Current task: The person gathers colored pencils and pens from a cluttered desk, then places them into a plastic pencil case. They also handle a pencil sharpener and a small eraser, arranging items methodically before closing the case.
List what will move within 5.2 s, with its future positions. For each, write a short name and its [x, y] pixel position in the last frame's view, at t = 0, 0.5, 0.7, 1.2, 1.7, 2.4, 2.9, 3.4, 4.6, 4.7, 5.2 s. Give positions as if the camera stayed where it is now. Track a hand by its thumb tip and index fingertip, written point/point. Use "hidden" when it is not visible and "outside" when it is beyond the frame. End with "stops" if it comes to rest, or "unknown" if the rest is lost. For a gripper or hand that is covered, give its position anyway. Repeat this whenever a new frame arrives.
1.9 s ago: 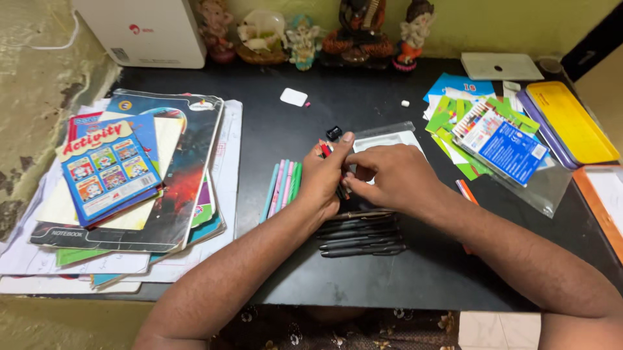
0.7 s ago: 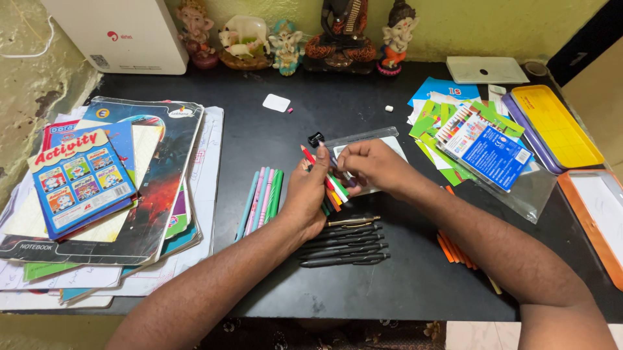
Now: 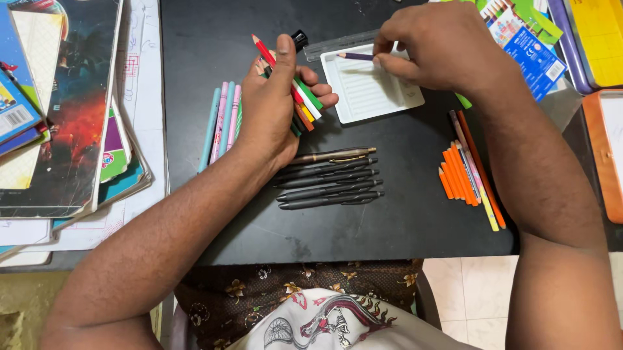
bunch of colored pencils: [295, 92] [296, 96] [297, 98] [300, 101] [301, 102] [302, 107] [308, 102] [293, 102] [298, 103] stops
purple colored pencil: [358, 56] [351, 55] [351, 56] [346, 56] [344, 55] [342, 62] [350, 50] stops
white colored pencil: [308, 103] [308, 107] [308, 107] [310, 111] [311, 115] [311, 121] [326, 95] [346, 95] [346, 66] stops
black colored pencil: hidden hidden hidden hidden hidden hidden [314, 142] [314, 158] [321, 165] stops
green colored pencil: [310, 95] [310, 99] [311, 100] [314, 105] [313, 109] [314, 112] hidden hidden [308, 97] stops
yellow colored pencil: [307, 113] [307, 117] [307, 118] [309, 122] [309, 126] [309, 130] [319, 118] [300, 111] [307, 119] stops
red colored pencil: [274, 63] [276, 67] [276, 67] [283, 70] [285, 71] [287, 75] [287, 70] [264, 67] [279, 81] stops
left hand: [282, 38]/[293, 54] [286, 40]/[296, 58] [286, 42]/[297, 59] [296, 48]/[304, 61] [298, 51]/[308, 62] [301, 54]/[310, 66] [308, 49]/[320, 61] [290, 48]/[307, 68] [298, 58]/[309, 75] stops
right hand: [380, 61]/[385, 49] [377, 59]/[381, 55] [378, 57]/[376, 52] [375, 60]/[366, 53] [374, 57]/[371, 54] [361, 66]/[359, 59] [323, 107]/[321, 83] [364, 97]/[361, 85] [375, 66]/[367, 61] [374, 65]/[367, 59] [378, 68]/[371, 65]

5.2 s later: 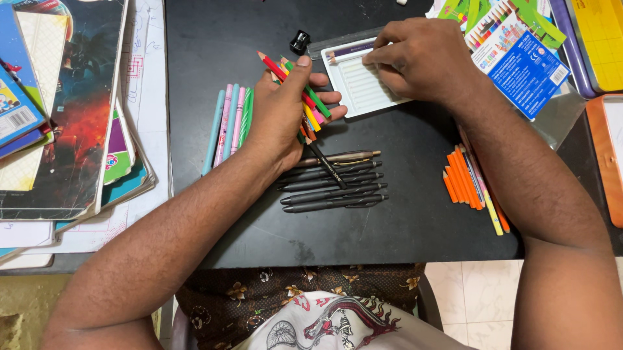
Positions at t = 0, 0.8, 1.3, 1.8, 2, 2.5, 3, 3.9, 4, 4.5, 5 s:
bunch of colored pencils: [304, 99] [311, 102] [302, 96] [280, 68] [285, 70] [287, 74] [292, 79] [293, 91] [296, 89] [296, 95] [314, 101]
black colored pencil: [326, 163] [324, 166] [309, 142] [352, 85] [364, 51] [351, 60] [355, 56] [340, 58] stops
green colored pencil: [313, 96] [309, 98] [300, 93] [279, 55] [286, 60] [288, 67] [293, 74] [364, 48] [361, 58] [348, 67] [339, 64]
yellow colored pencil: [311, 118] [321, 116] [312, 99] [288, 66] [294, 70] [295, 75] [301, 81] [303, 94] [303, 92] [305, 96] [324, 102]
red colored pencil: [284, 78] [289, 78] [274, 71] [241, 40] [249, 44] [253, 48] [259, 52] [267, 67] [267, 64] [270, 68] [292, 80]
light blue colored pencil: hidden hidden [307, 110] [286, 79] [290, 82] [292, 87] [296, 93] hidden hidden hidden hidden
orange colored pencil: hidden [317, 125] [302, 121] [284, 94] [288, 98] [289, 102] [292, 107] hidden hidden hidden hidden
pink colored pencil: [318, 115] [321, 106] hidden hidden hidden hidden hidden [308, 92] [308, 89] [311, 93] [323, 90]
left hand: [304, 57]/[311, 74] [304, 58]/[313, 67] [292, 52]/[300, 63] [258, 18]/[268, 30] [262, 19]/[269, 30] [269, 26]/[274, 34] [279, 32]/[285, 40] [280, 46]/[289, 55] [281, 41]/[289, 50] [285, 44]/[296, 50] [308, 56]/[324, 57]
right hand: [380, 64]/[373, 61] [329, 126]/[337, 103] [323, 161]/[341, 143] [366, 95]/[373, 83] [381, 52]/[383, 41] [375, 61]/[378, 55] [387, 44]/[378, 39] [381, 56]/[383, 43] [382, 58]/[385, 48] [372, 68]/[373, 61] [333, 106]/[332, 91]

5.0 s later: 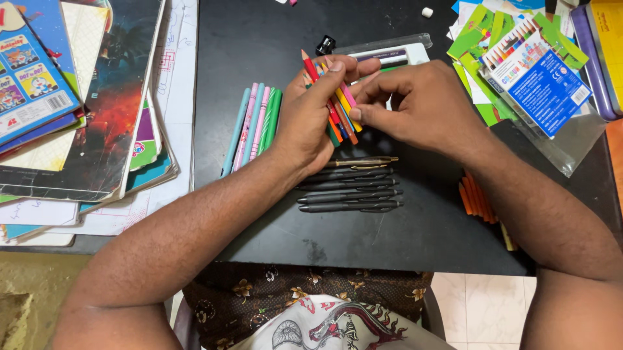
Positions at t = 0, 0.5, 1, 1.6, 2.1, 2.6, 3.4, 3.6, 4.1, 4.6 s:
bunch of colored pencils: [338, 105] [330, 98] [296, 76] [306, 81] [312, 86] [316, 89] [332, 95] [334, 97] [339, 90] [305, 73]
yellow colored pencil: [348, 107] [337, 99] [388, 56] [380, 80] [372, 77] [371, 69] stops
red colored pencil: [318, 84] [309, 81] [271, 56] [285, 62] [289, 67] [295, 69] [322, 75] [324, 78] [359, 57] [395, 63]
dark blue colored pencil: hidden hidden [307, 92] [316, 101] [320, 107] [325, 110] [349, 106] [350, 105] [344, 102] [312, 86]
light blue colored pencil: hidden hidden hidden hidden hidden hidden hidden hidden [345, 93] [313, 74]
orange colored pencil: hidden hidden [301, 97] [311, 104] [314, 110] [319, 113] [337, 107] [339, 109] [337, 109] [309, 93]
brown colored pencil: hidden hidden [309, 86] [319, 95] [324, 103] [329, 105] [346, 92] [351, 88] [363, 78] [309, 51]
pink colored pencil: [348, 95] [344, 93] [307, 62] [319, 71] [322, 77] [327, 81] [336, 76] [340, 79] [348, 84] [296, 56]
left hand: [336, 62]/[350, 63] [323, 54]/[337, 60] [283, 28]/[297, 38] [297, 35]/[309, 45] [302, 41]/[314, 54] [307, 42]/[319, 50] [322, 52]/[330, 57] [320, 52]/[332, 57] [319, 50]/[337, 53] [301, 44]/[284, 23]
right hand: [357, 111]/[356, 96] [356, 120]/[351, 96] [422, 76]/[411, 57] [403, 74]/[411, 67] [391, 73]/[403, 72] [373, 91]/[379, 79] [356, 118]/[347, 91] [355, 115]/[341, 85] [393, 64]/[389, 51] [426, 52]/[423, 41]

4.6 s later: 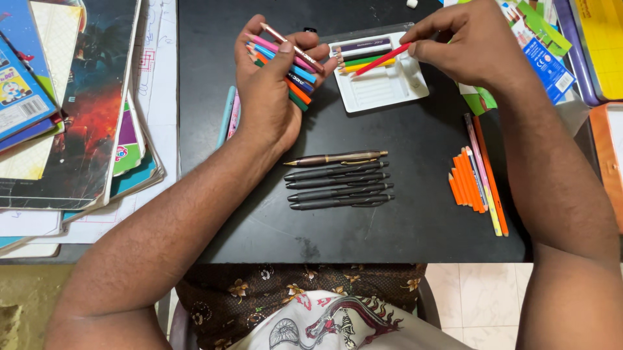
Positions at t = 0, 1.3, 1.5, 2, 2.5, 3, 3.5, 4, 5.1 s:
bunch of colored pencils: [292, 71] [320, 86] [326, 91] [324, 89] [289, 57] [270, 47] [279, 50] [288, 58] [292, 64]
red colored pencil: [383, 59] hidden hidden [353, 69] stops
dark blue colored pencil: [300, 84] [325, 99] [332, 109] [329, 105] [349, 86] [363, 73] [359, 73] [356, 76] [358, 82]
light blue colored pencil: [300, 72] [326, 90] [333, 96] [328, 94] [299, 60] [276, 49] [286, 58] [293, 68] [296, 71]
orange colored pencil: [297, 91] [319, 104] [327, 113] [323, 109] [295, 74] [275, 63] [284, 69] [290, 75] [294, 80]
brown colored pencil: [295, 49] [335, 76] [344, 80] [344, 79] [307, 32] [287, 25] [298, 32] [305, 40] [308, 51]
pink colored pencil: [282, 53] [319, 73] [325, 75] [325, 79] [287, 38] [266, 31] [278, 37] [284, 43] [290, 47]
left hand: [287, 42]/[269, 21] [310, 56]/[313, 42] [322, 60]/[326, 54] [313, 59]/[318, 51] [271, 19]/[278, 13] [250, 10]/[254, 7] [262, 15]/[266, 10] [269, 18]/[279, 16] [273, 22]/[283, 22]
right hand: [413, 47]/[409, 36] [354, 96]/[357, 75] [348, 99]/[350, 72] [347, 110]/[354, 64] [371, 96]/[364, 48] [398, 73]/[394, 59] [390, 72]/[392, 62] [381, 77]/[384, 67] [394, 85]/[382, 78]

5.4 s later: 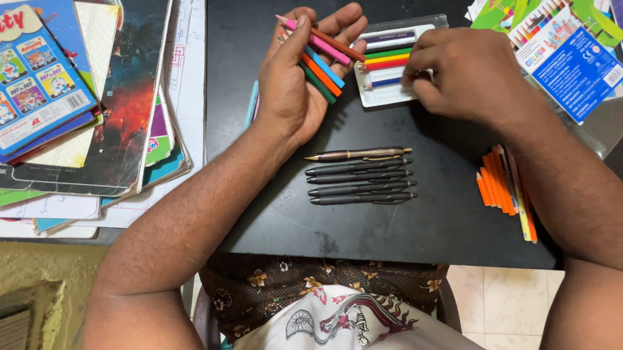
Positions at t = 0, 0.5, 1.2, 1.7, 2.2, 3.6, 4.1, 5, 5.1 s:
bunch of colored pencils: [319, 58] [341, 79] [296, 49] [299, 50] [301, 53] [340, 83] [307, 62] [321, 72] [321, 74]
light blue colored pencil: [323, 66] [342, 91] [396, 56] [395, 57] [385, 69] [379, 66] stops
orange colored pencil: [320, 75] [341, 99] [303, 67] [305, 66] [305, 70] [343, 103] [390, 79] [376, 85] [375, 87]
brown colored pencil: [336, 45] [359, 66] [314, 31] [317, 32] [317, 35] [365, 72] [324, 52] [338, 63] [338, 65]
pink colored pencil: [317, 42] [340, 63] [293, 39] [296, 38] [296, 41] [332, 74] [301, 56] [315, 63] [314, 65]
left hand: [301, 17]/[313, 19] [324, 40]/[337, 39] [279, 14]/[284, 10] [282, 15]/[289, 4] [282, 18]/[290, 8] [323, 44]/[338, 45] [288, 29]/[303, 25] [307, 34]/[321, 31] [306, 34]/[321, 31]
right hand: [418, 81]/[408, 74] [362, 111]/[357, 91] [428, 54]/[428, 38] [423, 57]/[423, 40] [415, 70]/[414, 51] [348, 130]/[347, 94] [419, 93]/[419, 72] [396, 83]/[403, 71] [395, 90]/[402, 77]

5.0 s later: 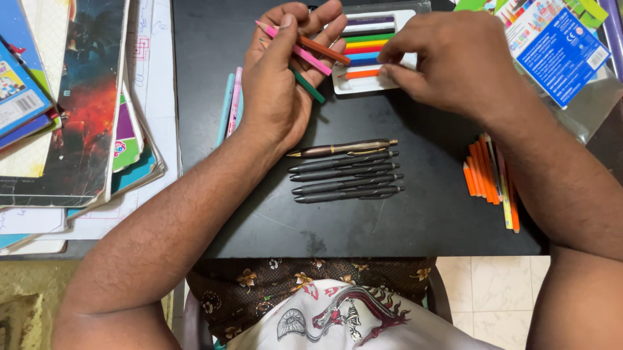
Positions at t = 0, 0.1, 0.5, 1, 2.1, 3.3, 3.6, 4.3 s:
bunch of colored pencils: [304, 60] [304, 62] [304, 60] [306, 62] [313, 67] [295, 59] [310, 64] [294, 79]
brown colored pencil: [322, 50] [322, 52] [322, 52] [324, 55] [330, 59] [361, 74] [367, 75] [367, 75]
pink colored pencil: [297, 50] [297, 52] [296, 50] [299, 52] [306, 57] [292, 46] [311, 50] [375, 61]
left hand: [287, 18]/[303, 14] [286, 17]/[302, 14] [287, 17]/[301, 13] [287, 17]/[306, 14] [293, 21]/[315, 22] [273, 12]/[294, 10] [288, 21]/[320, 19] [280, 11]/[291, 5]
right hand: [384, 71]/[391, 57] [383, 78]/[391, 64] [385, 73]/[392, 61] [378, 66]/[392, 58] [368, 76]/[378, 62] [386, 74]/[394, 64] [396, 50]/[392, 41] [392, 74]/[398, 57]

